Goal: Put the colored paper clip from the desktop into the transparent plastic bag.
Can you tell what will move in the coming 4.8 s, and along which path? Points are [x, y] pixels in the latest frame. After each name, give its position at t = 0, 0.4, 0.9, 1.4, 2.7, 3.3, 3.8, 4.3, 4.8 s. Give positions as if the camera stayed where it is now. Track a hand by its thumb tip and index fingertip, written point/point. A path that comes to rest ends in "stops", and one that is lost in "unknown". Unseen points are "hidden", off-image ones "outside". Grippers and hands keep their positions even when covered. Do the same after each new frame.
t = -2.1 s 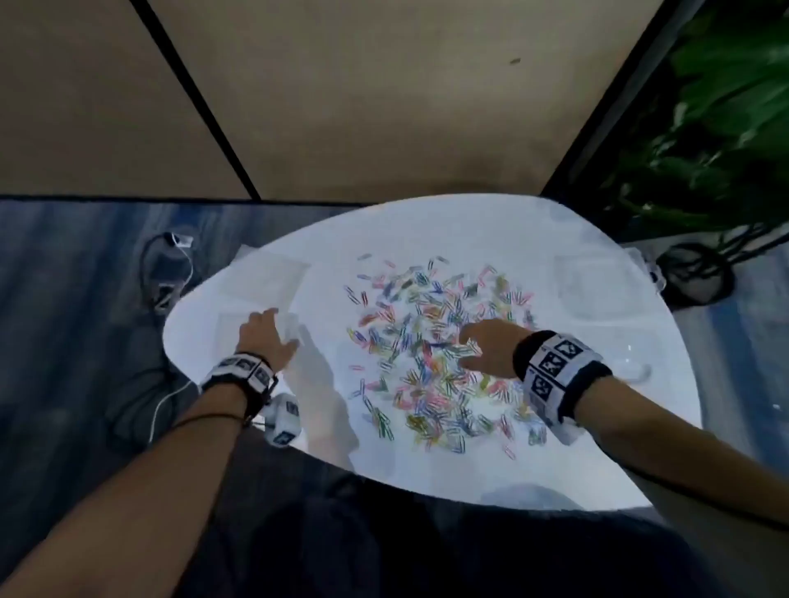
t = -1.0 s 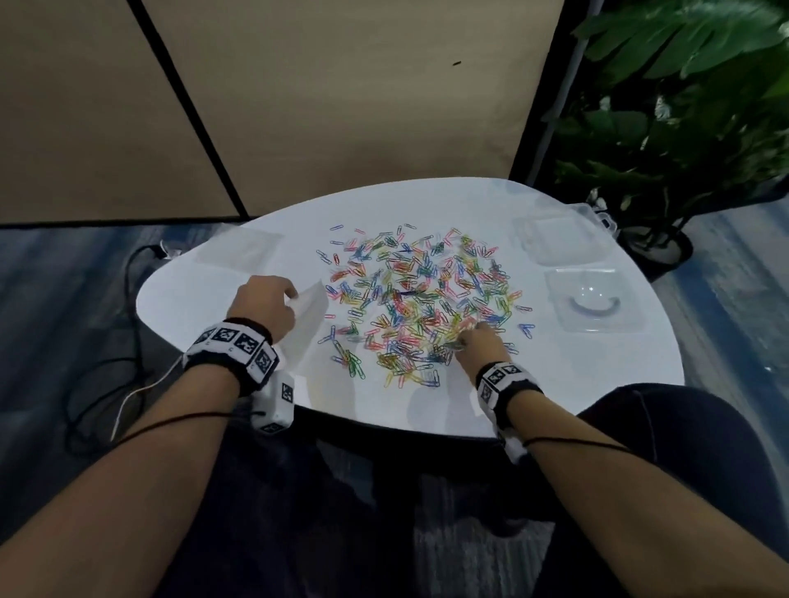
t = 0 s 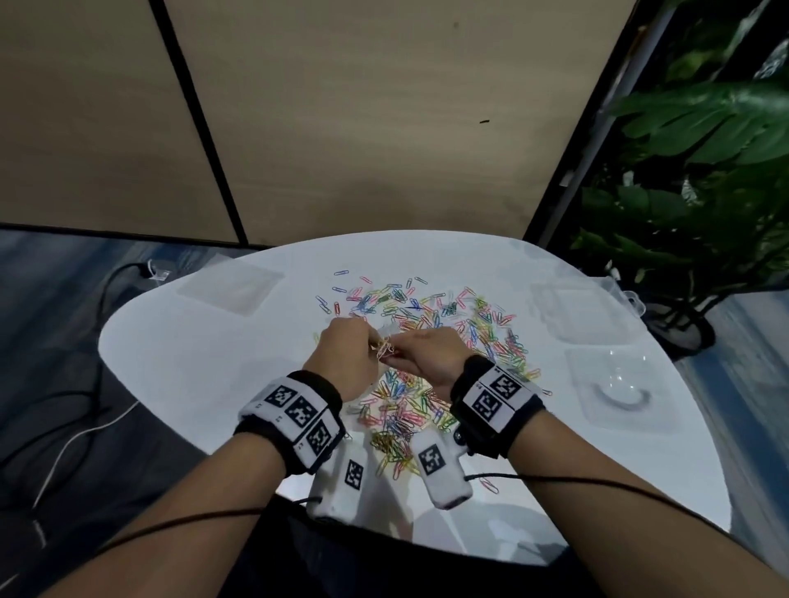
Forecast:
transparent plastic bag: [372, 376] [389, 384] [387, 347] [387, 357] [410, 365] [382, 338] [378, 343] [380, 352] [397, 379]
left hand: [367, 350]/[382, 352] [389, 338]/[401, 332] [371, 321]/[382, 316] [377, 328]/[388, 324] [407, 319]/[420, 319] [367, 307]/[379, 302] [365, 311]/[377, 304] [369, 320]/[382, 314] [398, 331]/[413, 327]
right hand: [389, 349]/[386, 350] [406, 356]/[394, 365] [512, 454]/[529, 385] [480, 420]/[446, 392] [422, 345]/[410, 333] [461, 500]/[483, 457] [416, 430]/[414, 414] [429, 353]/[428, 355] [409, 355]/[409, 345]

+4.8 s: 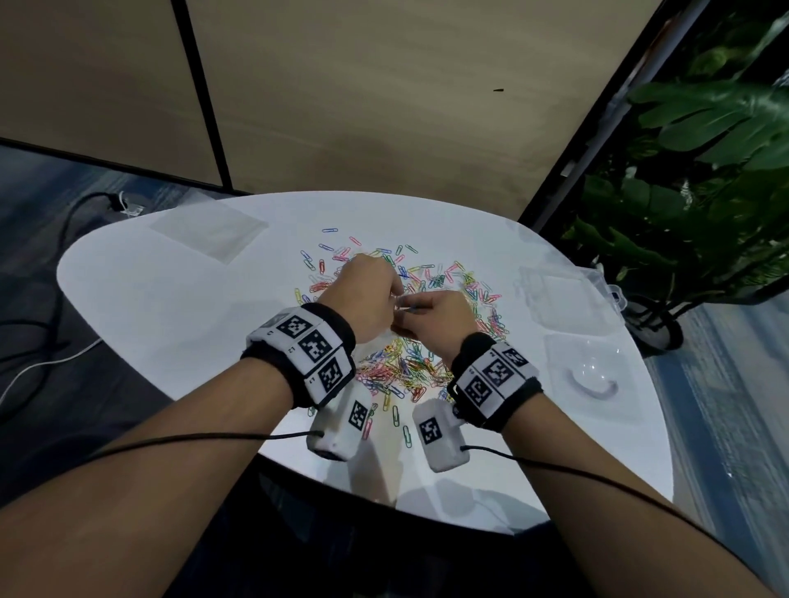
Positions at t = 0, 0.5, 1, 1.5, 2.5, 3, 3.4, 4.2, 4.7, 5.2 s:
transparent plastic bag: [380, 342] [383, 311] [369, 305] [374, 307] [362, 307] [343, 316] [337, 312] [357, 331] [341, 318] [334, 314]
left hand: [386, 293]/[401, 292] [362, 273]/[380, 271] [356, 274]/[370, 271] [360, 278]/[376, 272] [342, 268]/[359, 266] [329, 277]/[343, 275] [324, 279]/[339, 275] [351, 295]/[368, 291] [318, 284]/[341, 280] [315, 285]/[335, 279]
right hand: [394, 319]/[395, 309] [436, 328]/[429, 319] [420, 382]/[401, 371] [424, 306]/[423, 301] [437, 365]/[441, 333] [416, 394]/[436, 365] [423, 367]/[419, 371] [386, 307]/[372, 301] [395, 415]/[409, 357] [401, 364]/[398, 367]

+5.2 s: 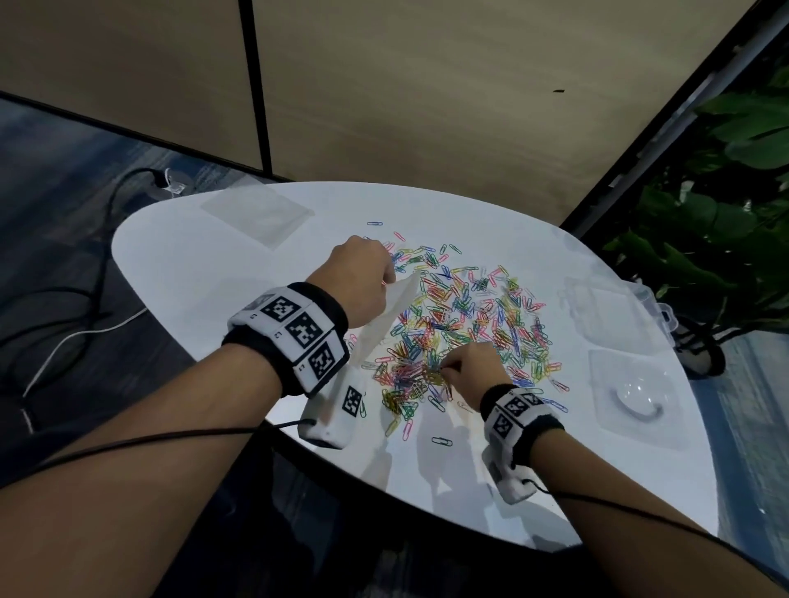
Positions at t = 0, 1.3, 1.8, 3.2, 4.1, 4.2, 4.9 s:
transparent plastic bag: [390, 311] [368, 298] [308, 299] [330, 312] [337, 309] [344, 307] [343, 323]
left hand: [374, 280]/[392, 275] [350, 261]/[369, 261] [292, 267]/[309, 266] [319, 278]/[337, 274] [321, 282]/[339, 276] [327, 283]/[343, 278] [336, 285]/[349, 280]
right hand: [444, 366]/[440, 369] [426, 451]/[467, 372] [412, 373]/[409, 372] [370, 295]/[351, 289] [402, 332]/[398, 326] [401, 306]/[401, 298] [369, 305]/[357, 295]

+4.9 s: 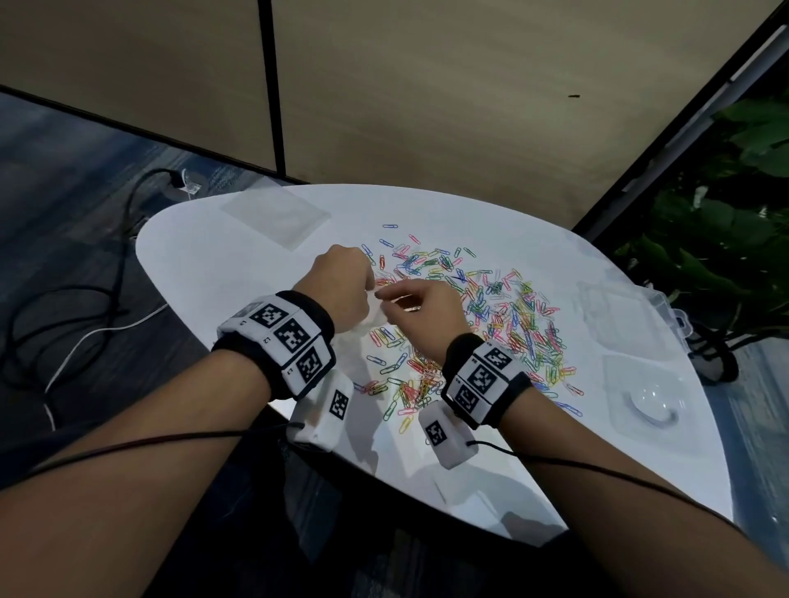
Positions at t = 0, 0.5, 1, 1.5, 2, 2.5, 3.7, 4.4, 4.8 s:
transparent plastic bag: [365, 325] [364, 306] [375, 315] [382, 325] [377, 347] [374, 311] [404, 325] [402, 344] [405, 327]
left hand: [359, 288]/[371, 283] [346, 283]/[357, 285] [359, 290]/[373, 287] [374, 296]/[386, 293] [385, 304]/[398, 305] [352, 288]/[375, 285] [384, 306]/[397, 317] [394, 314]/[412, 320] [382, 303]/[396, 313]
right hand: [390, 307]/[379, 298] [383, 430]/[361, 396] [430, 370]/[424, 375] [411, 306]/[404, 303] [391, 335]/[386, 318] [394, 384]/[382, 370] [436, 308]/[429, 305] [434, 327]/[418, 321] [467, 446]/[493, 385]

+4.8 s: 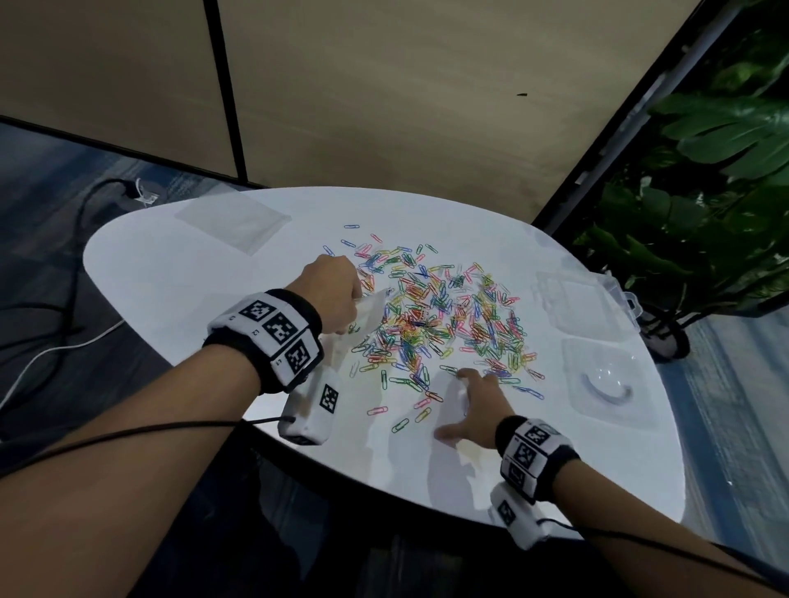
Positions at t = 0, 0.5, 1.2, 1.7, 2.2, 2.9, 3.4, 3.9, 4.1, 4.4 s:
transparent plastic bag: [362, 323] [359, 320] [374, 317] [367, 344] [364, 342] [331, 310] [341, 307] [350, 333] [350, 338] [346, 338]
left hand: [338, 300]/[353, 310] [333, 295]/[352, 296] [345, 303]/[359, 319] [375, 301]/[392, 309] [367, 299]/[385, 310] [310, 280]/[327, 282] [316, 285]/[337, 285] [348, 296]/[363, 308] [352, 303]/[365, 314] [344, 297]/[362, 303]
right hand: [433, 436]/[458, 376] [406, 346]/[404, 330] [414, 293]/[407, 292] [377, 319]/[379, 321] [381, 321]/[371, 314] [405, 361]/[424, 327] [422, 326]/[423, 325] [372, 313]/[369, 308] [360, 318]/[357, 312] [369, 315]/[352, 308]

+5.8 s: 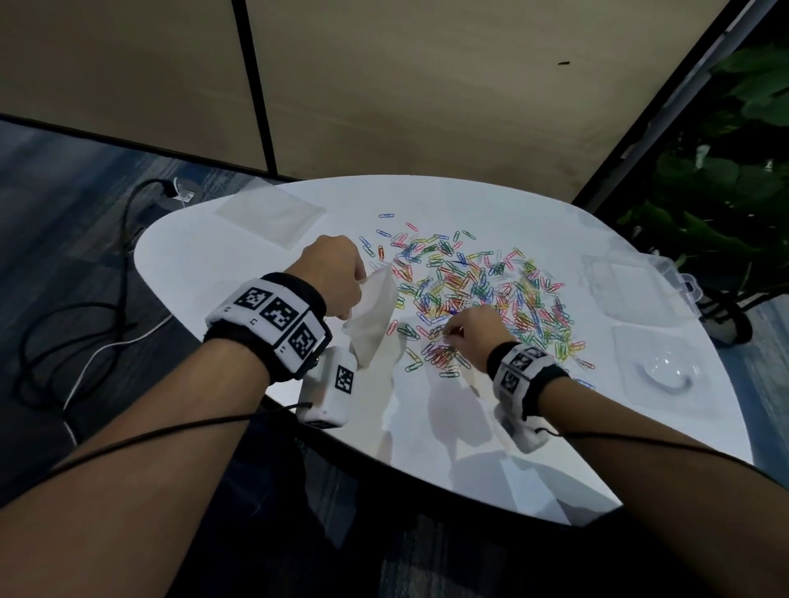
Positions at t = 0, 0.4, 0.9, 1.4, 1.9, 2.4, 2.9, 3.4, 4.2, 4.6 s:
transparent plastic bag: [372, 311] [387, 321] [373, 323] [353, 307] [374, 303] [380, 319] [381, 336] [383, 302] [394, 301] [410, 309]
left hand: [341, 283]/[359, 287] [378, 288]/[393, 289] [354, 281]/[374, 281] [327, 279]/[348, 284] [349, 289]/[367, 296] [370, 290]/[384, 302] [377, 298]/[395, 294] [358, 281]/[377, 285] [367, 286]/[386, 283] [391, 289]/[407, 299]
right hand: [452, 333]/[446, 335] [416, 289]/[411, 286] [402, 287]/[381, 282] [403, 370]/[393, 332] [458, 337]/[448, 342] [403, 282]/[397, 279] [396, 313]/[387, 309] [433, 342]/[415, 320] [489, 343]/[484, 351] [455, 283]/[450, 279]

